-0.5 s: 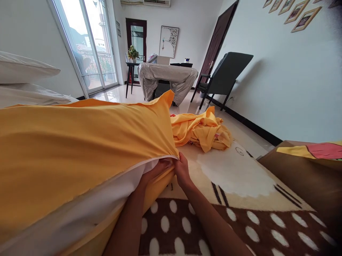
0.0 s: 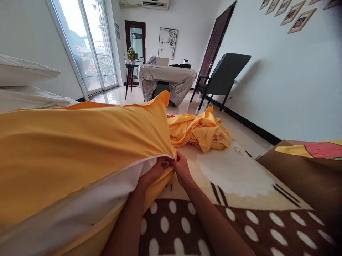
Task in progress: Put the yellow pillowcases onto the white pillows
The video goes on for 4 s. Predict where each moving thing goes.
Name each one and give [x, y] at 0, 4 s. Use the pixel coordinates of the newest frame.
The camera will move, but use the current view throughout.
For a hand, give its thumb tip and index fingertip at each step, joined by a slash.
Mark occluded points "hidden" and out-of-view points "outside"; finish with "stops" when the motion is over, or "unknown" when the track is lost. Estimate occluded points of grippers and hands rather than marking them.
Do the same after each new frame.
right hand: [169, 160]/[168, 155] [168, 161]/[167, 163]

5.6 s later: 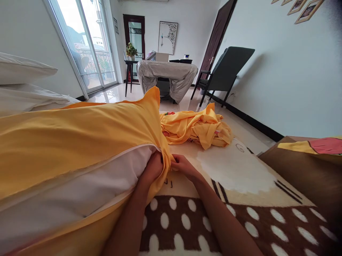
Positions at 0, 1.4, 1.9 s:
yellow pillowcase: [85, 146] [89, 147] [86, 177]
white pillow: [83, 193] [82, 176] [78, 152]
left hand: [168, 160]/[171, 159] [161, 145]/[164, 142] [214, 179]/[209, 194]
right hand: [166, 163]/[168, 164] [182, 149]/[181, 149] [183, 146]/[180, 146]

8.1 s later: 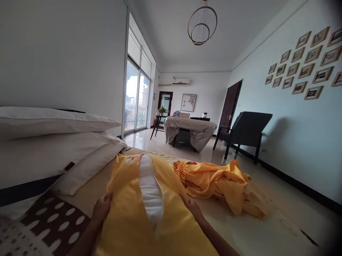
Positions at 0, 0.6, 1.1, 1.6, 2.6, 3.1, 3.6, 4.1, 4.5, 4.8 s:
yellow pillowcase: [150, 217] [165, 222] [186, 214] outside outside outside [184, 253] [184, 244] [186, 239] [188, 243]
white pillow: [151, 196] [157, 188] [181, 234] [169, 222] [184, 210] [181, 211] [183, 211] [190, 214] [187, 247] [190, 246]
left hand: [112, 193]/[114, 197] [105, 194]/[117, 194] unknown

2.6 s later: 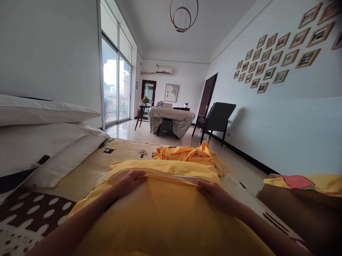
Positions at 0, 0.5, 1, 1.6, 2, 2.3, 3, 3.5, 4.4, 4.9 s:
yellow pillowcase: [163, 210] [163, 207] [163, 206] [163, 199] [164, 197] [166, 199] [160, 190] [153, 186] [138, 192] [136, 193]
white pillow: [163, 178] [161, 179] [163, 179] [167, 180] [165, 201] [167, 200] [161, 175] [154, 173] [138, 167] [144, 169]
left hand: [147, 178]/[143, 184] [127, 180]/[118, 184] unknown
right hand: [196, 187]/[201, 196] [195, 191]/[202, 200] [202, 192]/[199, 194] [199, 177]/[195, 175] [192, 196]/[192, 196] [198, 195]/[195, 195] [184, 181]/[184, 184] [191, 180]/[191, 184] [141, 175]/[141, 172] [117, 179]/[116, 178]

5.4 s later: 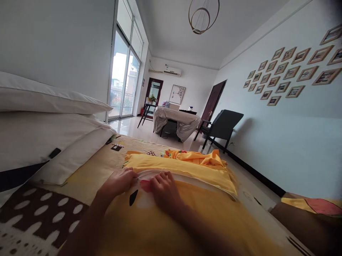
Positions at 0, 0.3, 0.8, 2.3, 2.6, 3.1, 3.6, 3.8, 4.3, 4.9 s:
yellow pillowcase: [163, 210] [167, 210] [171, 213] [190, 192] [193, 195] [194, 195] [198, 194] stops
white pillow: [179, 180] [172, 179] [180, 181] [185, 175] [188, 178] [189, 180] [193, 178] stops
right hand: [151, 183]/[152, 186] [184, 190]/[181, 191] [224, 205]/[222, 205] [248, 201]/[243, 203] [247, 201]/[248, 205] [238, 206]/[249, 211] [246, 196]/[253, 204] [247, 195]/[253, 203] [248, 193]/[253, 203] [249, 193]/[256, 203]

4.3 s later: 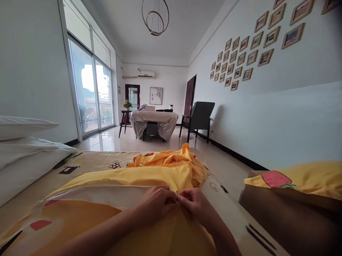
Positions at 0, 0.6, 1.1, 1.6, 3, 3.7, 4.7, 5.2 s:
left hand: [174, 206]/[173, 208] [174, 199]/[173, 205] [171, 199]/[169, 204] [175, 198]/[174, 204] [174, 200]/[170, 203] [167, 211]/[165, 214] [153, 214]/[156, 223] [173, 201]/[172, 208]
right hand: [175, 195]/[183, 206] [176, 196]/[186, 205] [177, 197]/[186, 207] [179, 201]/[177, 205] [181, 204]/[186, 208] [184, 204]/[181, 204] [185, 213]/[182, 211] [186, 208]/[184, 207]

